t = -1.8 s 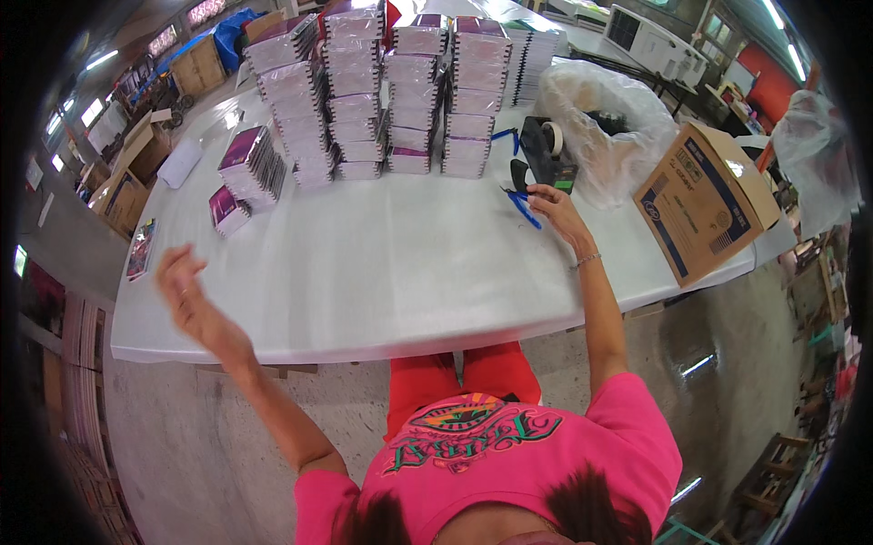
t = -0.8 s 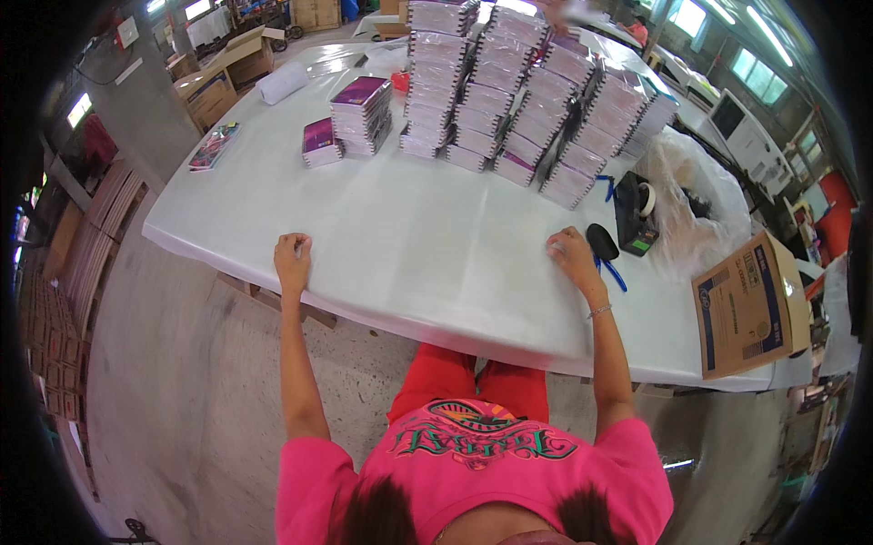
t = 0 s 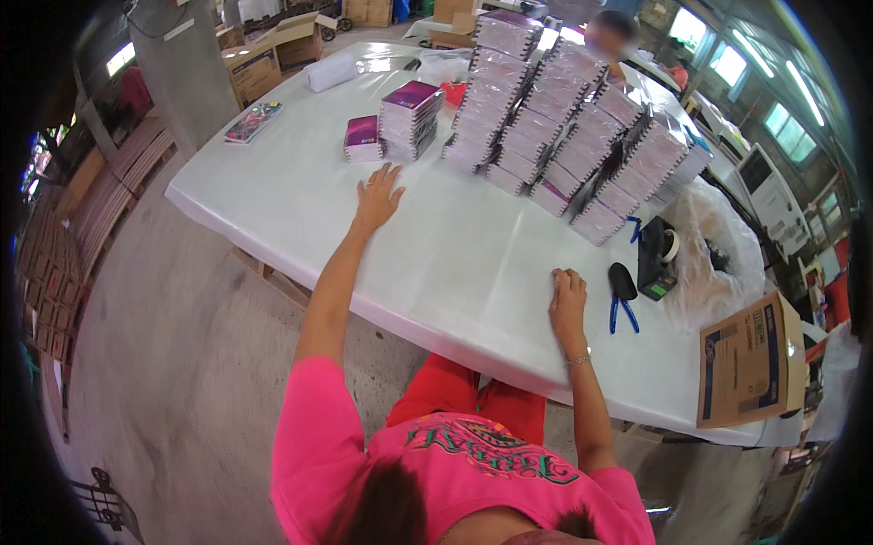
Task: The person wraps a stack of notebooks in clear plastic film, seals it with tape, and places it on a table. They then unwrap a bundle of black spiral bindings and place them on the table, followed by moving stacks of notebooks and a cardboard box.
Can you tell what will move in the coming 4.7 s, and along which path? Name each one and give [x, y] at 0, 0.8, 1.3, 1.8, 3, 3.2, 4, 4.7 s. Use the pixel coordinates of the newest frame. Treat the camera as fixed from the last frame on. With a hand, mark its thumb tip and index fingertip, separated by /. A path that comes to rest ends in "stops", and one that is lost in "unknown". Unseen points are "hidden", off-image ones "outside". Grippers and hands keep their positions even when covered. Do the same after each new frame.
left hand: [404, 190]/[399, 167] [374, 184]/[361, 170] [371, 189]/[359, 175] [337, 109]/[323, 93] [339, 195]/[324, 183] unknown

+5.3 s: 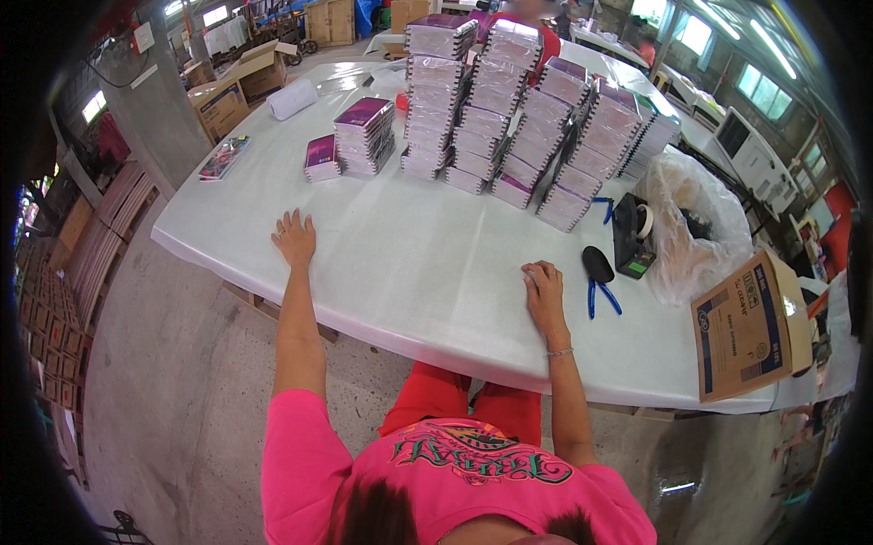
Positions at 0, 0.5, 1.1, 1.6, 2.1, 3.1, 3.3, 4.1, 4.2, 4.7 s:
white lined paper wrapping: [291, 98] [291, 98] [291, 98] [291, 98] [291, 98] [291, 98] [291, 98] [291, 98] [291, 98] [287, 158]

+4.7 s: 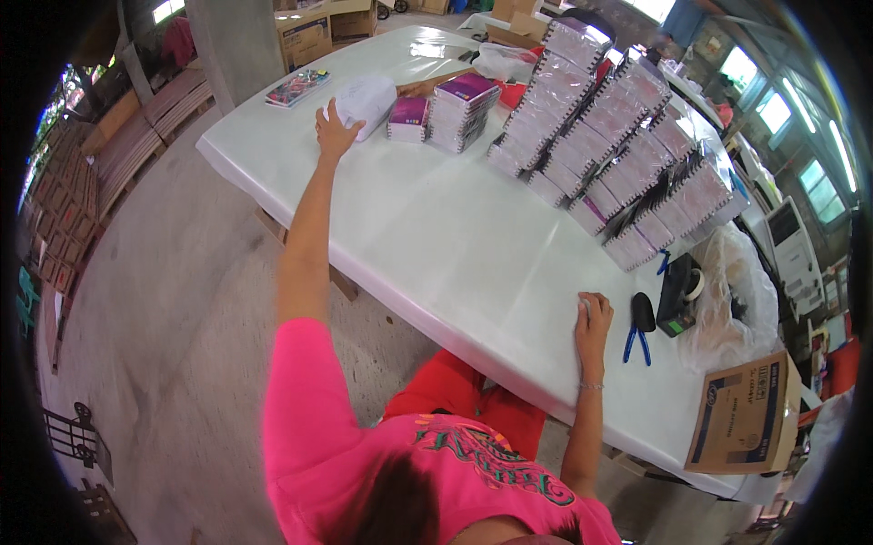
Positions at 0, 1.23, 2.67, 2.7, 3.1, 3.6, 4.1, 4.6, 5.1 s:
blue-handled cutting pliers: [637, 343] [637, 343] [648, 352] [655, 355] [641, 329] [614, 324] [626, 412] [614, 360] [646, 304]
white lined paper wrapping: [363, 105] [341, 117] [599, 345] [599, 345] [593, 345] [590, 349] [594, 345] stops
left hand: [359, 122]/[325, 98] [347, 151]/[341, 151] [605, 353]/[594, 289] [606, 352]/[594, 289] [595, 299]/[577, 285] [596, 295]/[577, 283] [594, 296]/[575, 283] [592, 295]/[575, 284] [608, 318]/[582, 269]
right hand: [581, 306]/[580, 296] [584, 304]/[581, 293] [664, 360]/[664, 343] [670, 362]/[670, 345] [656, 315]/[655, 314] [623, 308]/[626, 310] [647, 394]/[644, 391] [632, 349]/[629, 346] [665, 301]/[665, 297]

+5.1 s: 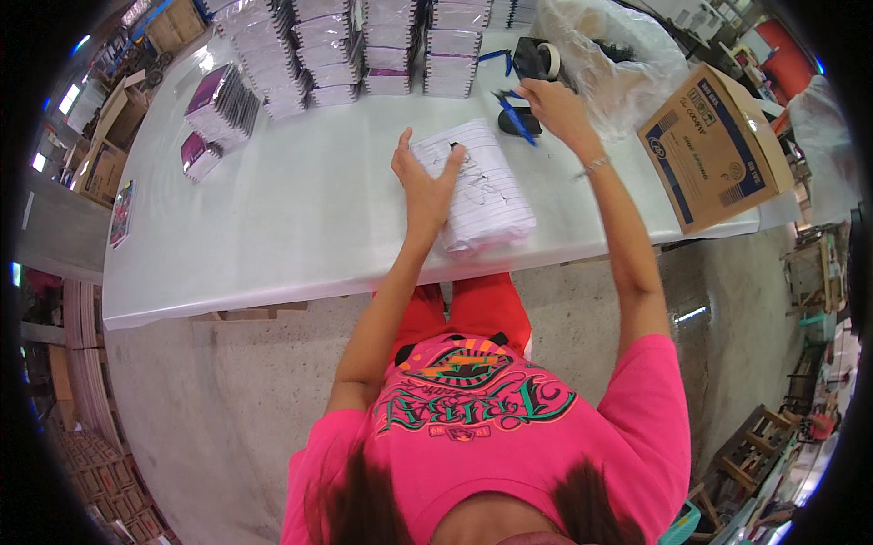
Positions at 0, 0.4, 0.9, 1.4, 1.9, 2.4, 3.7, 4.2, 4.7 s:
blue-handled cutting pliers: [514, 110] [482, 108] stops
white lined paper wrapping: [475, 188] [476, 191] [476, 191] [478, 192] [552, 194] [603, 176] stops
bundle of black spiral bindings: hidden hidden [479, 176] [477, 174] [558, 178] [611, 152] [615, 142] [611, 151] [604, 160]
left hand: [470, 154]/[412, 132] [483, 180]/[422, 131] [474, 180]/[435, 130] [465, 181]/[436, 132] [547, 185]/[523, 132] [607, 157]/[588, 115] [617, 204]/[630, 178] [596, 190]/[606, 180] [613, 204]/[610, 178]
right hand: [526, 94]/[525, 91] [487, 185]/[491, 126] [488, 180]/[496, 129] [473, 154]/[473, 111] [551, 160]/[550, 133] [602, 118]/[606, 119] [639, 155]/[638, 161] [637, 159]/[629, 167] [641, 145]/[639, 145]

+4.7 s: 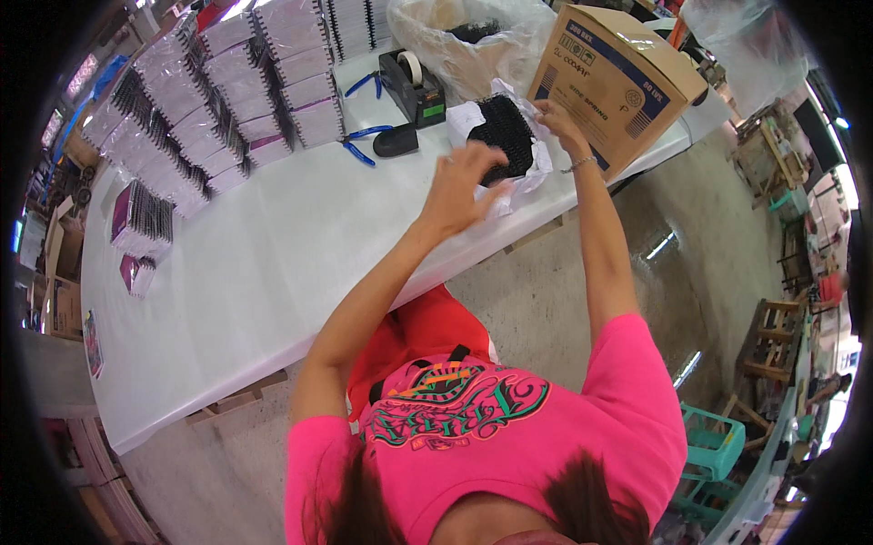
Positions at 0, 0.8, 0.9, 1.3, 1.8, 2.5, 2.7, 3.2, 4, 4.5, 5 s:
blue-handled cutting pliers: [359, 142] [359, 142] [359, 142] [359, 142] [359, 142] [359, 142] [359, 142] [359, 142] [359, 142] [342, 142] [260, 203]
small black pouch: [396, 140] [396, 140] [396, 140] [396, 140] [396, 140] [396, 140] [396, 140] [396, 140] [396, 140] [390, 153] [259, 216]
white lined paper wrapping: [502, 153] [500, 163] [490, 165] [494, 168] [488, 171] [490, 177] [490, 177] [500, 186] [492, 199] [492, 199] [450, 221]
bundle of black spiral bindings: [503, 138] [500, 137] [491, 139] [494, 138] [501, 140] [497, 146] [496, 144] [502, 146] [495, 148] [493, 147] [443, 163]
left hand: [510, 183]/[499, 158] [435, 108]/[429, 110] [419, 118]/[414, 121] [433, 138]/[431, 115] [503, 120]/[509, 101] [527, 136]/[528, 114] [524, 134]/[527, 114] [522, 135]/[530, 122] [518, 132]/[524, 111] [386, 156]/[386, 134] [257, 219]/[262, 192]
right hand: [535, 109]/[534, 110] [521, 102]/[518, 107] [513, 105]/[510, 110] [549, 110]/[547, 106] [522, 199]/[522, 182] [529, 206]/[534, 196] [543, 177]/[552, 170] [563, 200]/[562, 204] [527, 103]/[520, 107] [515, 106]/[497, 116] [470, 118]/[449, 127]

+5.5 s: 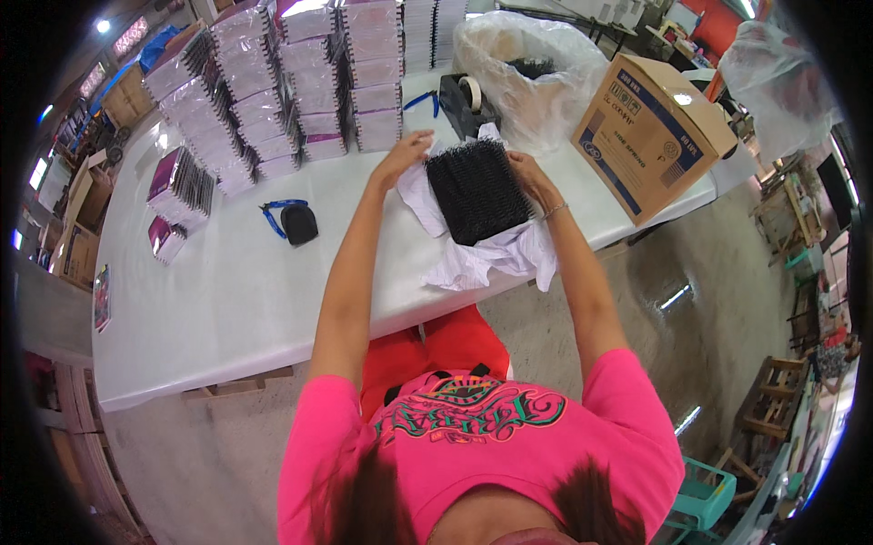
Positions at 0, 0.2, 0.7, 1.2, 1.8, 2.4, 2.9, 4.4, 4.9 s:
blue-handled cutting pliers: [274, 213] [274, 213] [274, 213] [274, 213] [274, 213] [274, 213] [274, 213] [367, 168] [269, 185]
small black pouch: [299, 225] [299, 225] [299, 225] [299, 225] [299, 225] [299, 225] [299, 225] [366, 173] [273, 187]
bundle of black spiral bindings: [477, 191] [469, 192] [484, 189] [452, 195] [442, 203] [459, 192] [445, 200] [433, 203] [432, 204]
left hand: [428, 144]/[429, 139] [437, 155]/[440, 157] [432, 140]/[432, 142] [445, 176]/[402, 158] [405, 189]/[381, 174] [428, 190]/[401, 173] [331, 214]/[290, 196] [352, 169]/[339, 154] [231, 502]/[242, 389]
right hand: [491, 154]/[489, 159] [487, 156]/[489, 164] [506, 153]/[502, 156] [459, 170]/[478, 146] [427, 185]/[449, 153] [446, 170]/[458, 146] [504, 149]/[500, 140] [472, 161]/[467, 149] [452, 154]/[446, 149]

